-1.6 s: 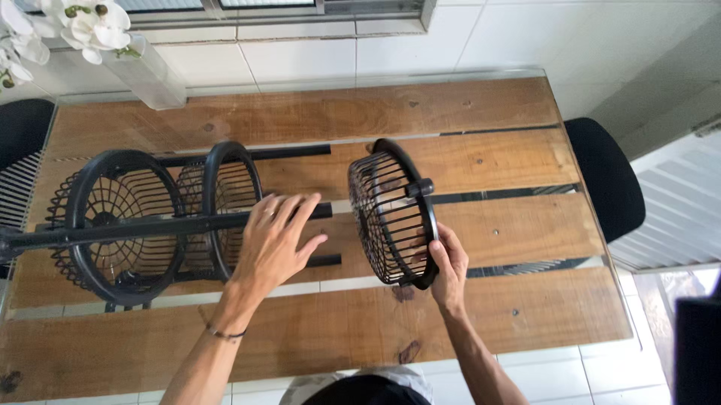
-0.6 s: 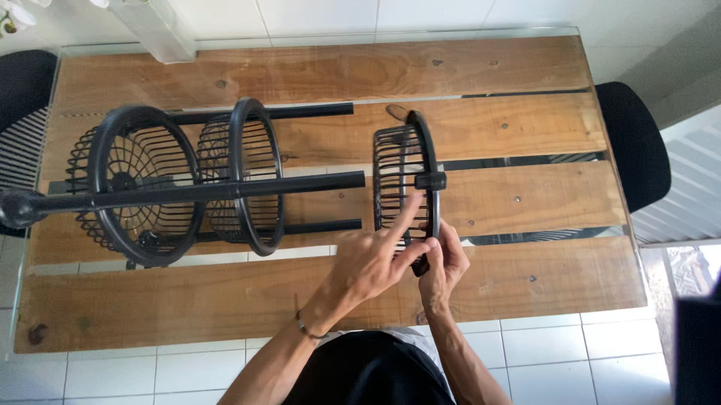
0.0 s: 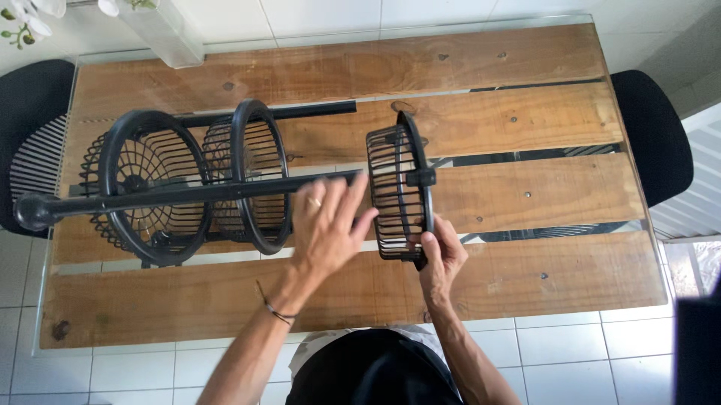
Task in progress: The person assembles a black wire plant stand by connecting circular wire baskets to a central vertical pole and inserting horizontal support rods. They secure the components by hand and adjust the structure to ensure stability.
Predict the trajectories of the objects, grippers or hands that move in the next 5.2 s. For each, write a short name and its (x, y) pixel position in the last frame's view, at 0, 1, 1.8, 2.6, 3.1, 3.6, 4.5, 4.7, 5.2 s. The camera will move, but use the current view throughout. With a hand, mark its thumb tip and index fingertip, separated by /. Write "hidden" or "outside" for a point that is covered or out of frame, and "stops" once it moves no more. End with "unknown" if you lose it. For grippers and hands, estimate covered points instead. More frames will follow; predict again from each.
black tiered basket stand with poles: (208, 186) (217, 193) (224, 180) (207, 175) (212, 171) (202, 167) (192, 167) stops
round black wire basket: (400, 189) (358, 179) (358, 155) (364, 152) (355, 131) (349, 121) (337, 123) (332, 122) (342, 128)
left hand: (375, 210)/(359, 172) (359, 191)/(376, 158) (347, 122)/(366, 94) (347, 87)/(364, 63) (366, 191)/(361, 195) (349, 205)/(364, 183) (347, 207)/(359, 185) (346, 208)/(355, 188) (334, 213)/(351, 194)
right hand: (427, 232)/(426, 213) (379, 229)/(378, 208) (388, 231)/(391, 214) (394, 227)/(395, 209) (392, 202)/(393, 187) (389, 186)/(383, 175) (376, 189)/(378, 169) (373, 194)/(369, 164) (368, 203)/(364, 175)

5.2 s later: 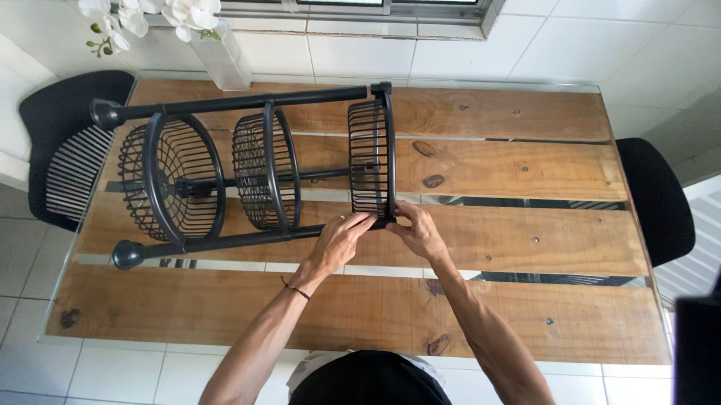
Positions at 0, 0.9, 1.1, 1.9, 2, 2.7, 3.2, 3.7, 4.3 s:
black tiered basket stand with poles: (231, 173) (224, 174) (225, 172) (227, 203) (231, 202) (242, 186) (242, 186) (243, 188) (240, 202)
round black wire basket: (371, 158) (356, 158) (351, 151) (371, 184) (372, 180) (384, 169) (382, 167) (380, 159) (379, 184)
left hand: (353, 234)/(372, 217) (360, 234)/(379, 212) (363, 230)/(383, 205) (373, 175)/(373, 154) (376, 163)/(373, 143) (384, 123)/(383, 113) (377, 115)/(379, 109) (377, 81)/(370, 90) (392, 123)/(354, 140)
right hand: (387, 227)/(386, 201) (379, 228)/(374, 199) (379, 224)/(377, 191) (420, 229)/(410, 209) (407, 250)/(404, 223) (392, 235)/(410, 215) (395, 236)/(408, 218) (403, 228)/(417, 208) (395, 249)/(406, 231)

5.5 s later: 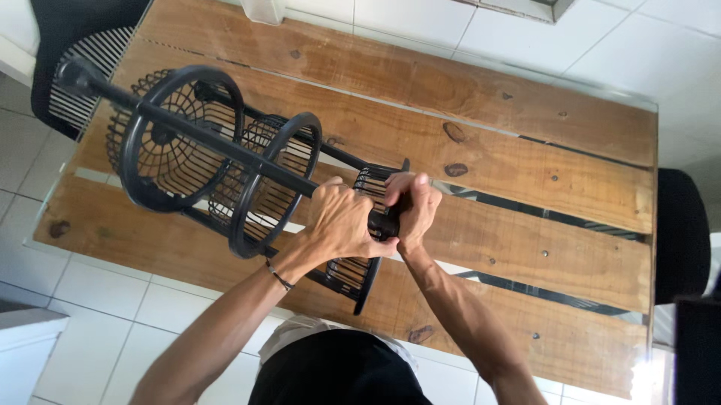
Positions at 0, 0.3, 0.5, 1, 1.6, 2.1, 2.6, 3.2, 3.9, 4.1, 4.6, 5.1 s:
black tiered basket stand with poles: (231, 169) (231, 168) (235, 166) (228, 165) (230, 159) (239, 136) (240, 123) (258, 117) (246, 122) stops
round black wire basket: (370, 231) (362, 235) (366, 233) (353, 233) (356, 227) (366, 203) (375, 171) (393, 163) (381, 158) (383, 156) stops
left hand: (393, 245)/(355, 224) (391, 241)/(359, 223) (390, 250)/(358, 220) (391, 244)/(369, 220) (382, 228)/(353, 205) (407, 156)/(392, 127) (339, 258)/(339, 238) (367, 247)/(360, 223) (387, 235)/(359, 219) (392, 232)/(369, 215) (394, 231)/(370, 217) (388, 228)/(365, 214)
right hand: (427, 176)/(396, 198) (404, 176)/(390, 207) (418, 181)/(391, 206) (400, 185)/(386, 184) (412, 177)/(407, 164) (337, 270)/(342, 244) (350, 251)/(355, 228) (393, 209)/(380, 202) (383, 185)/(369, 174) (373, 175)/(371, 174) (378, 171)/(376, 173) (382, 170)/(381, 165)

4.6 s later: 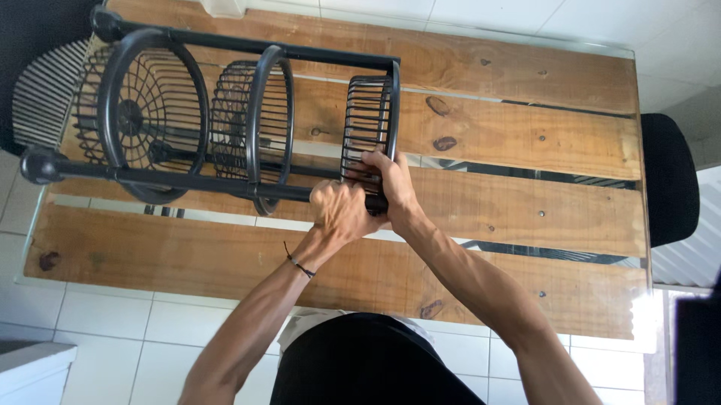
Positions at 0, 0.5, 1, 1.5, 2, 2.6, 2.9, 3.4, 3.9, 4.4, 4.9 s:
black tiered basket stand with poles: (220, 124) (222, 122) (228, 117) (237, 96) (242, 97) (242, 101) (232, 116) (241, 123) (231, 126) (223, 117) (230, 134)
round black wire basket: (370, 137) (373, 136) (372, 134) (374, 126) (380, 126) (386, 128) (378, 131) (380, 142) (376, 141) (372, 134) (377, 164)
left hand: (391, 213)/(366, 203) (385, 212)/(360, 201) (400, 167)/(365, 140) (346, 213)/(339, 184) (356, 205)/(353, 187) (370, 210)/(360, 190) (378, 212)/(363, 196) (396, 221)/(357, 183) (395, 214)/(362, 199) (396, 211)/(356, 196) (392, 202)/(372, 179)
right hand: (367, 155)/(366, 158) (371, 153)/(369, 148) (365, 217)/(367, 200) (370, 188)/(366, 166) (376, 204)/(376, 183) (395, 209)/(395, 179) (396, 208)/(393, 176) (397, 170)/(384, 158) (375, 155)/(361, 141) (376, 151)/(366, 145) (395, 159)/(379, 153)

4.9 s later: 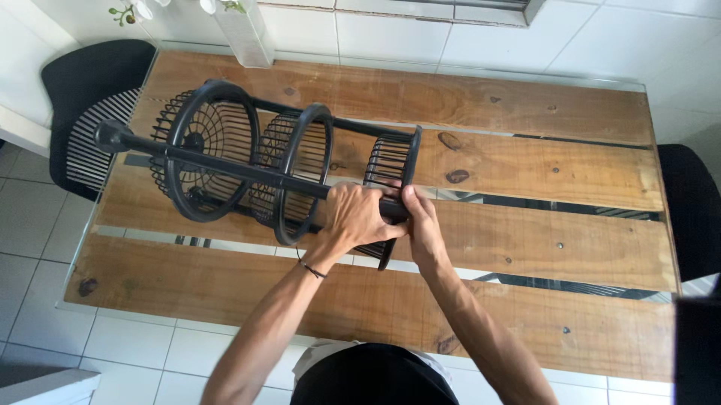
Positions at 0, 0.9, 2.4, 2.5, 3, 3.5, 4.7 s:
black tiered basket stand with poles: (259, 166) (300, 172) (328, 157) (329, 162) (339, 111) (319, 149) (327, 150)
round black wire basket: (391, 191) (435, 195) (466, 172) (465, 177) outside outside outside
left hand: (406, 227)/(387, 205) (285, 194)/(285, 192) (168, 111)/(195, 153) (168, 114)/(198, 150) (270, 196)/(272, 197) (256, 126)/(261, 106) (370, 85)/(343, 104)
right hand: (407, 187)/(393, 181) (445, 199)/(445, 194) (492, 179)/(492, 166) (490, 181)/(491, 167) (529, 46)/(526, 24) (351, 69)/(347, 66) (303, 130)/(301, 121)

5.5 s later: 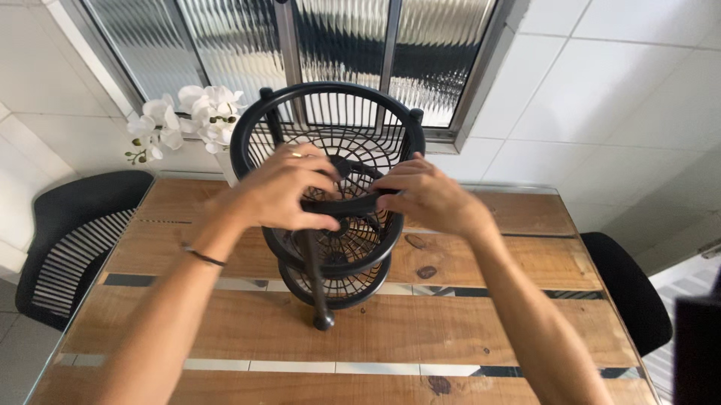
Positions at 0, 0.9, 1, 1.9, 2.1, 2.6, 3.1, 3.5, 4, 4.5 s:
black tiered basket stand with poles: (333, 247) (315, 264) (316, 262) (329, 240) (327, 242) (328, 254) (342, 246) (319, 244) (331, 240) (324, 250)
round black wire basket: (329, 150) (310, 157) (306, 158) (320, 139) (319, 138) (314, 154) (339, 156) (307, 153) (327, 147) (324, 153)
left hand: (333, 233)/(330, 198) (339, 186)/(329, 215) (335, 188)/(327, 218) (384, 194)/(350, 207) (382, 198)/(348, 211) (375, 222)/(348, 189) (283, 219)/(293, 199) (194, 164)/(226, 138) (300, 166)/(297, 150) (391, 174)/(365, 216)
right hand: (380, 205)/(376, 190) (337, 166)/(346, 175) (338, 167)/(342, 183) (341, 217)/(345, 218) (338, 219)/(341, 218) (384, 225)/(358, 182) (359, 229)/(332, 198) (312, 174)/(306, 156) (336, 228)/(348, 201) (353, 234)/(359, 221)

